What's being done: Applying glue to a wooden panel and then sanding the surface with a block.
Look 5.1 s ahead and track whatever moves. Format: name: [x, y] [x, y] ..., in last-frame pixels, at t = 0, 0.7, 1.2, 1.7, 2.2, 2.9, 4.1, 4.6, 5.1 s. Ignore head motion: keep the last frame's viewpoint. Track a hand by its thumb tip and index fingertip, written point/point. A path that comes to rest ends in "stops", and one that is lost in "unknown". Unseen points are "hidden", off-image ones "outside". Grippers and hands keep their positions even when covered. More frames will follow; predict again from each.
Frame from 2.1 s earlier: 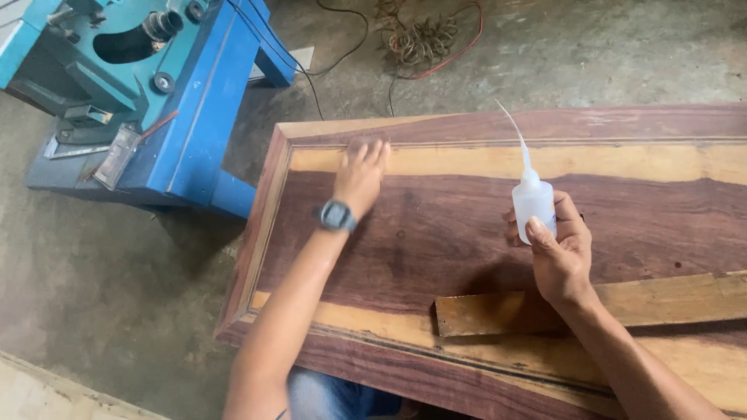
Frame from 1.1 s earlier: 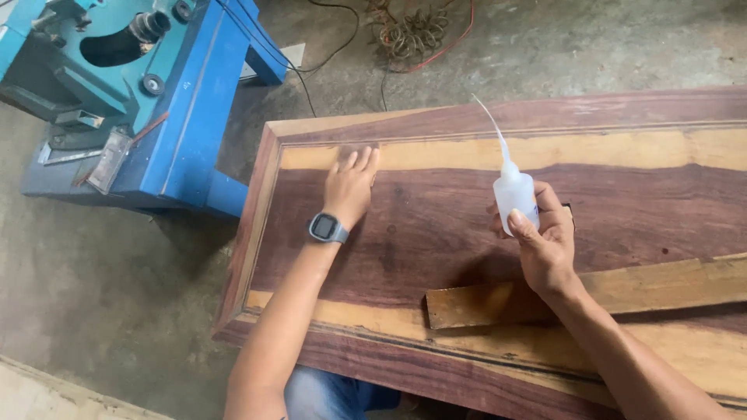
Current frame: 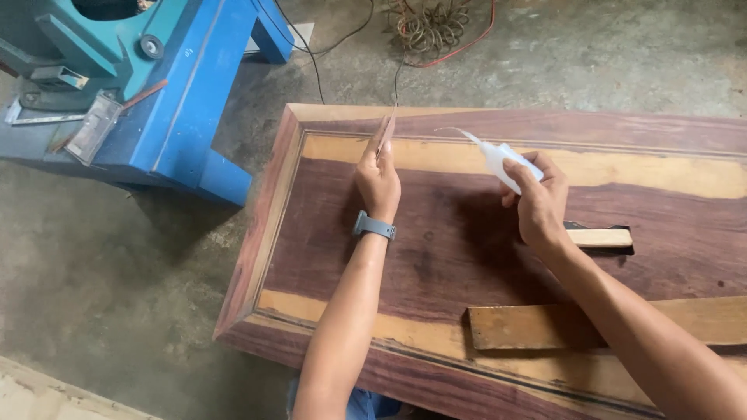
translucent glue bottle with long nozzle: [510, 167] [497, 170] [494, 170] [492, 170] [490, 170] [499, 155] stops
right hand: [506, 162]/[507, 166] [491, 168]/[496, 165] [486, 170]/[494, 165] [484, 171]/[492, 165] [484, 171]/[492, 165] [496, 150]/[503, 147] stops

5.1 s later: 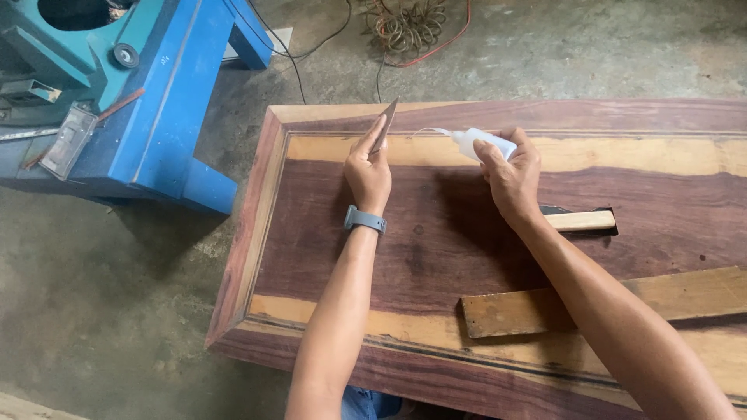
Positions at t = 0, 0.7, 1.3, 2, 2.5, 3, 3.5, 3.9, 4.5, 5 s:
translucent glue bottle with long nozzle: [484, 145] [486, 145] [492, 142] [505, 137] [503, 138] [503, 139] [507, 144] [505, 144] [506, 148] [504, 136]
brown square sandpaper pad: [384, 126] [384, 125] [377, 125] [362, 168] stops
left hand: [385, 142]/[382, 114] [384, 142]/[381, 114] [377, 139]/[372, 113] [437, 134]/[440, 106] [492, 97]/[490, 74] [476, 110]/[479, 84] [498, 100]/[492, 100] [501, 99]/[489, 108] [493, 108]/[487, 115] [484, 102]/[486, 90]
right hand: [480, 141]/[486, 138] [479, 141]/[487, 138] [496, 133]/[496, 136] [542, 115]/[511, 169] [555, 117]/[511, 172] [548, 114]/[492, 149] [536, 116]/[487, 153] [535, 118]/[487, 156] [542, 121]/[494, 153] [538, 118]/[494, 129]

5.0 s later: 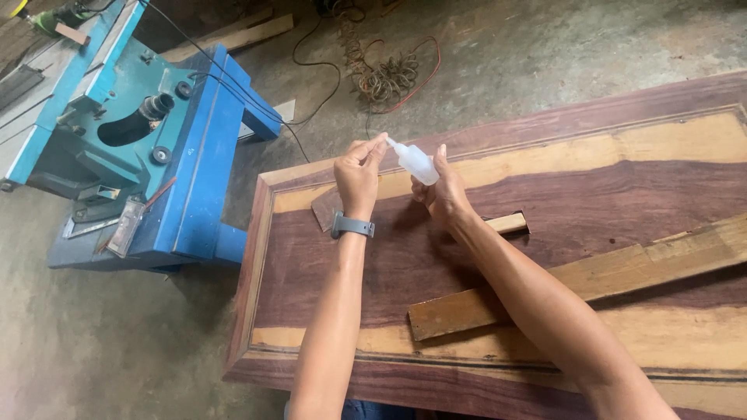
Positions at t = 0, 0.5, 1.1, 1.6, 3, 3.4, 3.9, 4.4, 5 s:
translucent glue bottle with long nozzle: [417, 163] [422, 159] [431, 154] [435, 151] [450, 144] [450, 150] [450, 149] [450, 145] [449, 142]
brown square sandpaper pad: [328, 209] [340, 203] [343, 177] [373, 185] [353, 184] [349, 174] [346, 171] [357, 167] [369, 199]
left hand: [385, 144]/[385, 134] [358, 222]/[337, 187] [346, 178]/[350, 150] [376, 185]/[384, 178] [358, 201]/[367, 178] [354, 196]/[363, 168] [344, 194]/[356, 169] [365, 178]/[367, 171] [369, 218]/[387, 198]
right hand: [445, 144]/[417, 158] [453, 141]/[427, 152] [460, 140]/[436, 152] [463, 138]/[437, 151] [480, 135]/[449, 145] [478, 135]/[447, 145] [477, 138]/[448, 147] [477, 135]/[449, 145] [480, 133]/[448, 145]

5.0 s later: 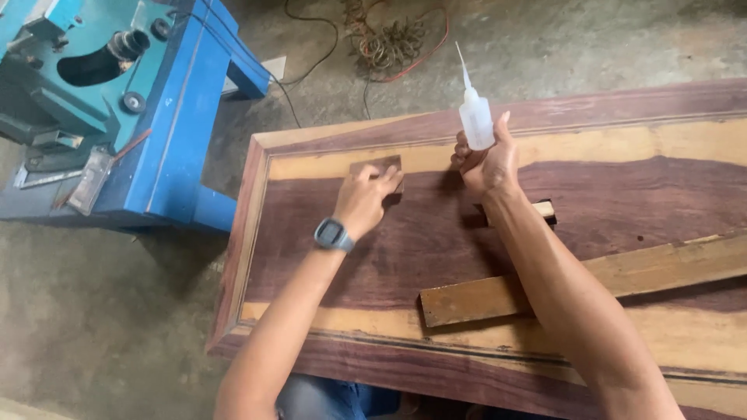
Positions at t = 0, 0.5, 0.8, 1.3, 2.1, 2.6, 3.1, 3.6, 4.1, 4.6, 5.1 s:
translucent glue bottle with long nozzle: [476, 121] [478, 125] [477, 117] [583, 167] [585, 186] [582, 188] [578, 189] stops
brown square sandpaper pad: [381, 175] [360, 221] [351, 186] [362, 211] [358, 190] stops
left hand: [377, 195]/[398, 175] [351, 240]/[375, 213] [355, 214]/[370, 183] [365, 230]/[378, 204] [431, 187]/[436, 174] [551, 139]/[545, 132] [553, 139]/[549, 143] [552, 142]/[552, 145] [554, 143]/[552, 145] [561, 143]/[559, 144] [564, 148]/[563, 147]
right hand: [513, 115]/[475, 124] [512, 117]/[474, 124] [511, 106]/[474, 115] [609, 162]/[589, 155] [648, 169]/[577, 196] [625, 174]/[572, 180] [615, 180]/[569, 173] [612, 183]/[570, 174] [604, 184]/[571, 175] [609, 184]/[573, 172] [619, 179]/[571, 173]

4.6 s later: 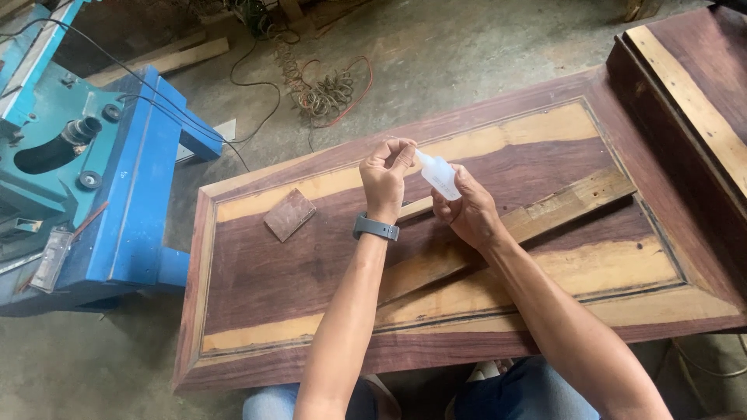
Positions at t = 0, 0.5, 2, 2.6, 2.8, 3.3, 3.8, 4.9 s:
translucent glue bottle with long nozzle: [439, 176] [438, 176] [439, 178] [439, 185] [438, 175] [375, 154] [414, 138] [429, 149]
brown square sandpaper pad: [289, 215] [289, 215] [289, 215] [284, 205] [267, 198] [252, 202] [261, 198] [307, 193]
left hand: [415, 145]/[414, 147] [414, 149]/[416, 148] [366, 181]/[370, 173] [296, 218]/[268, 202] [279, 208]/[251, 198] [263, 211]/[236, 195] [271, 207]/[259, 194] [308, 214]/[316, 189]
right hand: [460, 169]/[438, 166] [463, 164]/[433, 166] [454, 167]/[433, 170] [449, 178]/[440, 173] [441, 184]/[437, 170] [376, 152]/[374, 148] [418, 131]/[415, 133] [443, 140]/[428, 144]

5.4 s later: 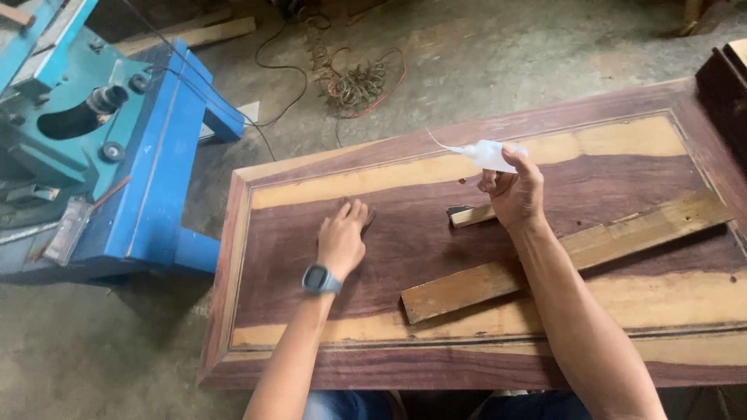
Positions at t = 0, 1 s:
translucent glue bottle with long nozzle: [494, 156] [531, 142]
brown square sandpaper pad: [355, 216] [436, 161]
left hand: [351, 239]/[364, 206] [435, 187]/[459, 172]
right hand: [511, 146]/[490, 146] [547, 139]/[527, 155]

